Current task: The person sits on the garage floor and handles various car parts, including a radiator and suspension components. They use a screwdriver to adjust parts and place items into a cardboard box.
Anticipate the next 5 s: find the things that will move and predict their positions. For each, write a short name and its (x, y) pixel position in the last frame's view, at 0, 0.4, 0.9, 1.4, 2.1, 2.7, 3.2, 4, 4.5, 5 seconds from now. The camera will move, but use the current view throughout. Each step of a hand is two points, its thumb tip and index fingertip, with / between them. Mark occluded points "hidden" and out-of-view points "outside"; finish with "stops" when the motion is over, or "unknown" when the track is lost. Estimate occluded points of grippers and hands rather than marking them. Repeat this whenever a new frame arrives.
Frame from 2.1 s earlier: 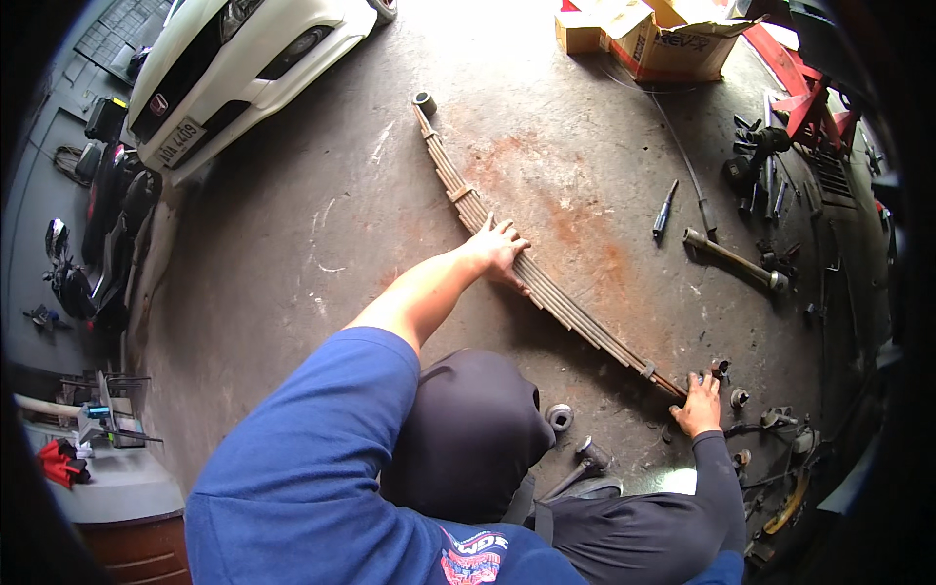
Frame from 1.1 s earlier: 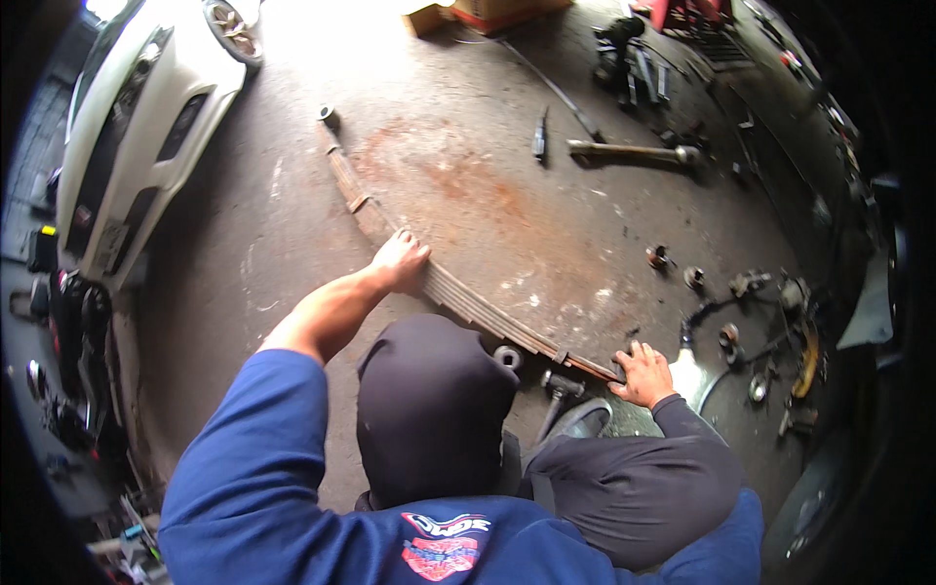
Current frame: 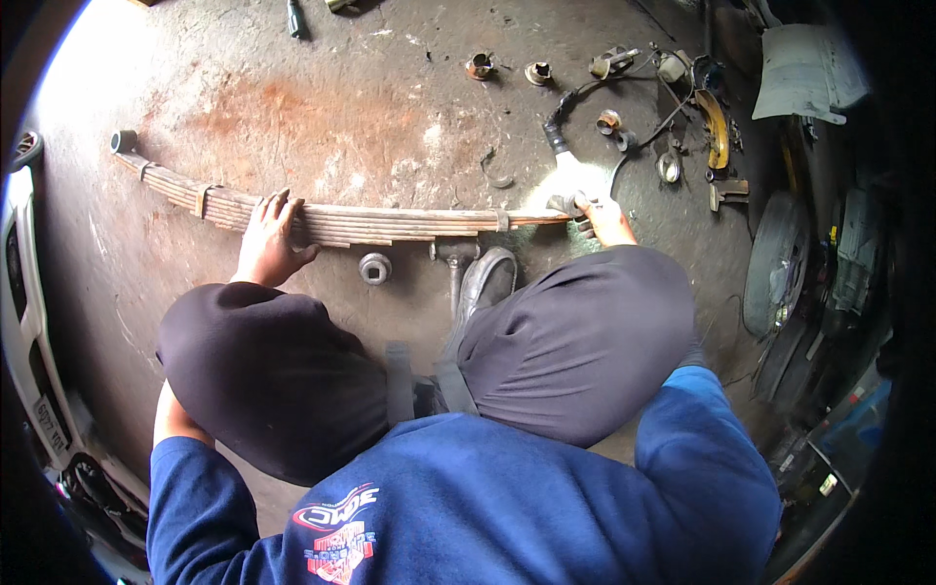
rusty leaf spring: (339, 225) (332, 227) (321, 230) (306, 236) (295, 243) (269, 228) (327, 228) stops
black rubber bushings: hidden hidden hidden hidden hidden hidden hidden outside outside (628, 167)
left hand: (312, 248)/(298, 199) (314, 246)/(298, 197) (265, 208)/(215, 186) (241, 193)/(179, 191) (243, 207)/(183, 196) (243, 203)/(185, 198) (363, 66)/(287, 61) (383, 66)/(296, 61) (378, 67)/(292, 54) (254, 97)/(242, 89)
right hand: (577, 199)/(581, 194) (582, 201)/(577, 209) (582, 201)/(574, 215) (566, 189)/(581, 191) (563, 199)/(594, 191) outside outside outside outside (662, 157)/(619, 139)

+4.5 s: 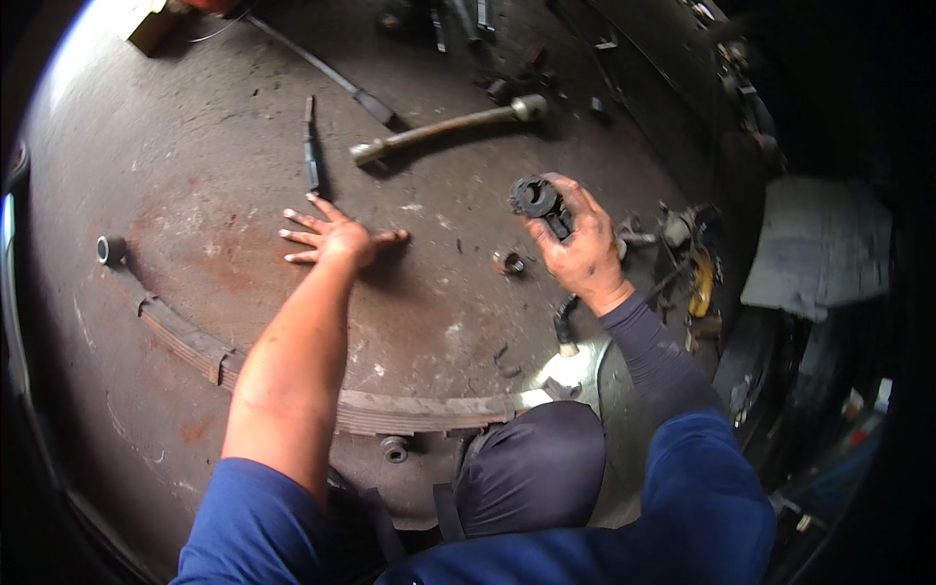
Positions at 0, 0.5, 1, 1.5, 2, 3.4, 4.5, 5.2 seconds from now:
black rubber bushings: (541, 205) (628, 394) (601, 392) (617, 315) (617, 303) (607, 282) (568, 280) (623, 412)
rusty flanged metal bushing: (613, 304) (613, 304) (613, 304) (613, 304) (613, 304) (620, 289) (605, 286) (645, 405)
pale flanged metal bushing: (560, 264) (560, 264) (560, 264) (560, 264) (560, 264) (560, 264) (580, 287) (641, 412)
left hand: (400, 235)/(305, 197) (262, 242)/(246, 221) (185, 317)/(172, 307) (171, 359)/(151, 335) (179, 470)/(164, 459) (227, 507)/(215, 500) (201, 460)/(190, 452) (124, 468)/(121, 465)
right hand: (531, 218)/(545, 179) (656, 385)/(624, 363) (613, 373)/(601, 376) (597, 322)/(613, 307) (605, 303)/(616, 297) (597, 284)/(619, 276) (564, 287)/(581, 274) (636, 391)/(644, 409)

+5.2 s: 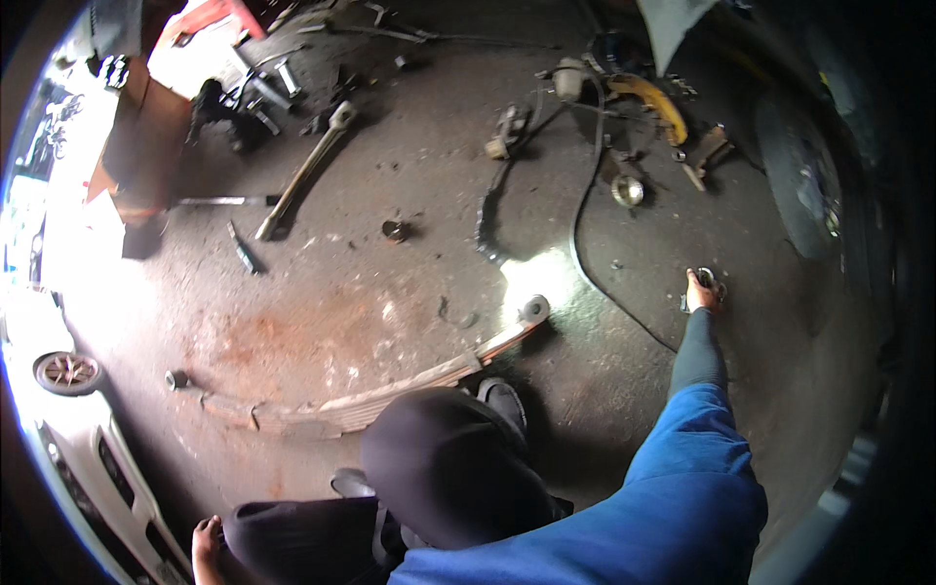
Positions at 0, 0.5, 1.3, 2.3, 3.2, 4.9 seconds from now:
black rubber bushings: (690, 300) (680, 305) (680, 305) (680, 305) (672, 310) (248, 337)
pale flanged metal bushing: (711, 288) (719, 269) stops
dark rusty bushing sleeve: (393, 231) (435, 181) (502, 108) (646, 243) (678, 295) (262, 322)
left hand: (216, 516)/(219, 519) (221, 421)/(207, 409) (399, 257)/(366, 226) (378, 262)/(335, 226) (437, 330)/(417, 309) (204, 299)/(260, 293)
right hand: (689, 269)/(716, 283) (395, 256)/(375, 216) (510, 124)/(514, 96) (655, 236)/(649, 235) (664, 295)/(674, 286) (700, 261)/(718, 267)

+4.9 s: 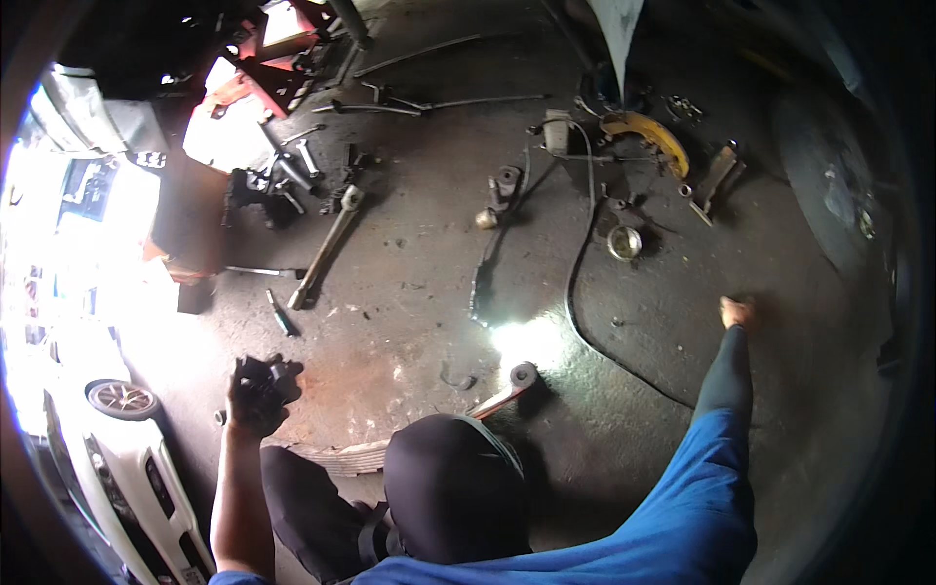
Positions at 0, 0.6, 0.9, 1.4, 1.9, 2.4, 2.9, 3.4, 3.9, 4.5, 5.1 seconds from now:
black rubber bushings: (266, 388) (182, 452) (170, 553) hidden (35, 374) (65, 320) (142, 238) hidden hidden hidden hidden
rusty flanged metal bushing: (736, 307) (616, 354) (520, 495) outside (67, 307) (88, 266) (157, 226) hidden hidden hidden hidden
pale flanged metal bushing: (740, 309) (611, 370) (480, 539) (124, 390) (62, 313) (79, 269) (156, 227) hidden hidden hidden hidden
dark rusty bushing sleeve: (275, 377) (213, 442) (200, 550) (123, 544) (53, 376) (82, 322) hidden hidden hidden hidden hidden
red plastic bottle: hidden hidden hidden (192, 236) (192, 236) (192, 236) (192, 236) (192, 236) (219, 230) (136, 209) (171, 240)
white labelled bottle: hidden hidden hidden hidden hidden hidden (156, 255) (170, 254) (193, 264) (129, 236) (147, 281)
left hand: (231, 358)/(274, 355) (174, 434)/(214, 420) (171, 530)/(206, 531) (108, 526)/(126, 530) (50, 374)/(61, 369) (79, 320)/(90, 319) (156, 222)/(166, 234) (174, 257)/(183, 261) (195, 270)/(203, 265) (128, 251)/(137, 248) (147, 285)/(145, 290)
right hand: (724, 297)/(745, 299) (624, 320)/(639, 308) (551, 449)/(580, 406) (277, 570)/(336, 532) (92, 316)/(109, 294) (107, 269)/(120, 255) (180, 218)/(182, 222) (181, 243)/(188, 249) (215, 245)/(228, 241) (137, 203)/(149, 207) (174, 240)/(184, 230)

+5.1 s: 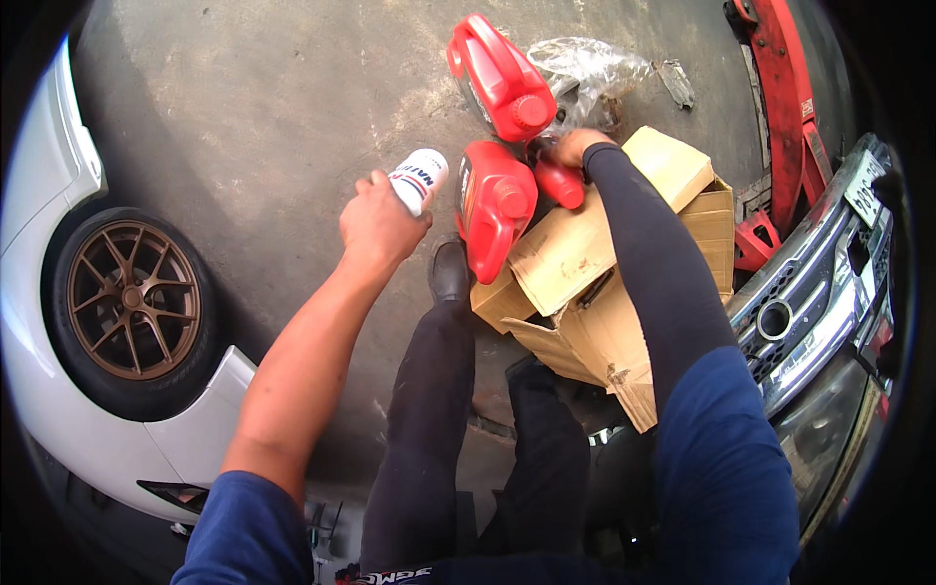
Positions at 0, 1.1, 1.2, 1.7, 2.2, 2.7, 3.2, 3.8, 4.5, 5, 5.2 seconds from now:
red plastic bottle: (556, 173) (537, 183) (537, 183) (537, 183) (537, 183) (537, 183) (537, 183) (537, 183) (537, 183) hidden hidden
white labelled bottle: (412, 184) (437, 164) stops
black rubber bushing: hidden hidden hidden hidden hidden (561, 63) (588, 187) (478, 337) (622, 409) hidden hidden
left hand: (423, 220)/(381, 192) (578, 79)/(584, 67) (569, 64)/(580, 52) (571, 63)/(583, 53) (563, 86)/(571, 74) (565, 90)/(561, 71) (598, 218)/(606, 179) (504, 396)/(506, 342) (363, 491)/(316, 431) (177, 435)/(158, 400) (125, 411)/(121, 381)
right hand: (546, 149)/(567, 144) (637, 137)/(630, 117) (637, 137)/(632, 120) (629, 142)/(629, 130) (622, 140)/(637, 115) (614, 142)/(624, 128) (637, 202)/(615, 182) (515, 359)/(504, 328) (635, 449)/(646, 431) (511, 495)/(529, 488) (516, 435)/(523, 431)

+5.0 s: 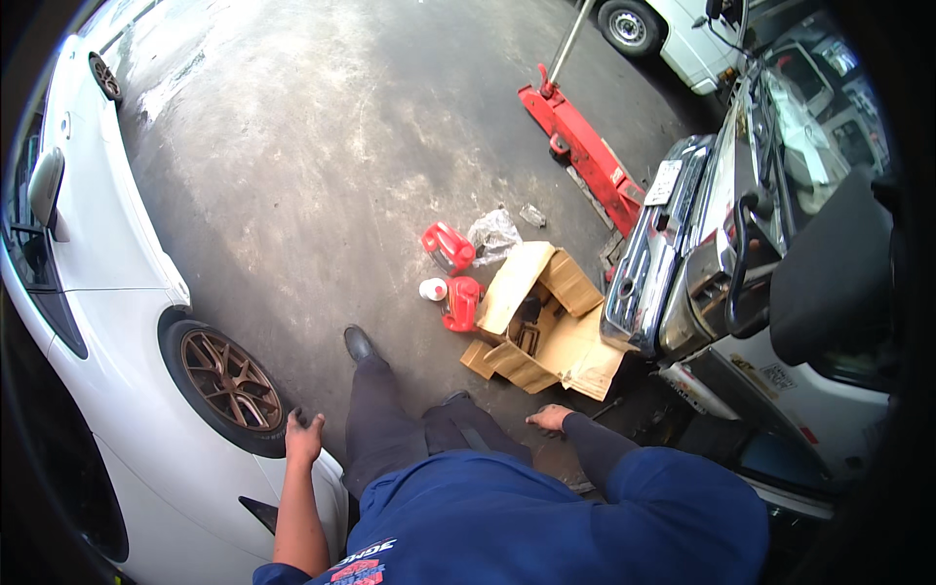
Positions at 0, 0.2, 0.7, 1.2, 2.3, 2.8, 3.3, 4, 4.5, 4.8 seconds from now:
left hand: (320, 416)/(295, 409) (283, 397)/(267, 394) (231, 307)/(226, 315) (234, 124)/(231, 138) outside outside outside (689, 45)/(688, 50) (679, 50)/(677, 53) (691, 70)/(686, 69)
right hand: (524, 416)/(536, 421) (499, 340)/(504, 349) (447, 222)/(459, 237) (436, 45)/(443, 56) outside (568, 26)/(564, 30) (635, 31)/(631, 37) (641, 64)/(638, 65) (715, 142)/(712, 145) (739, 152)/(739, 154)

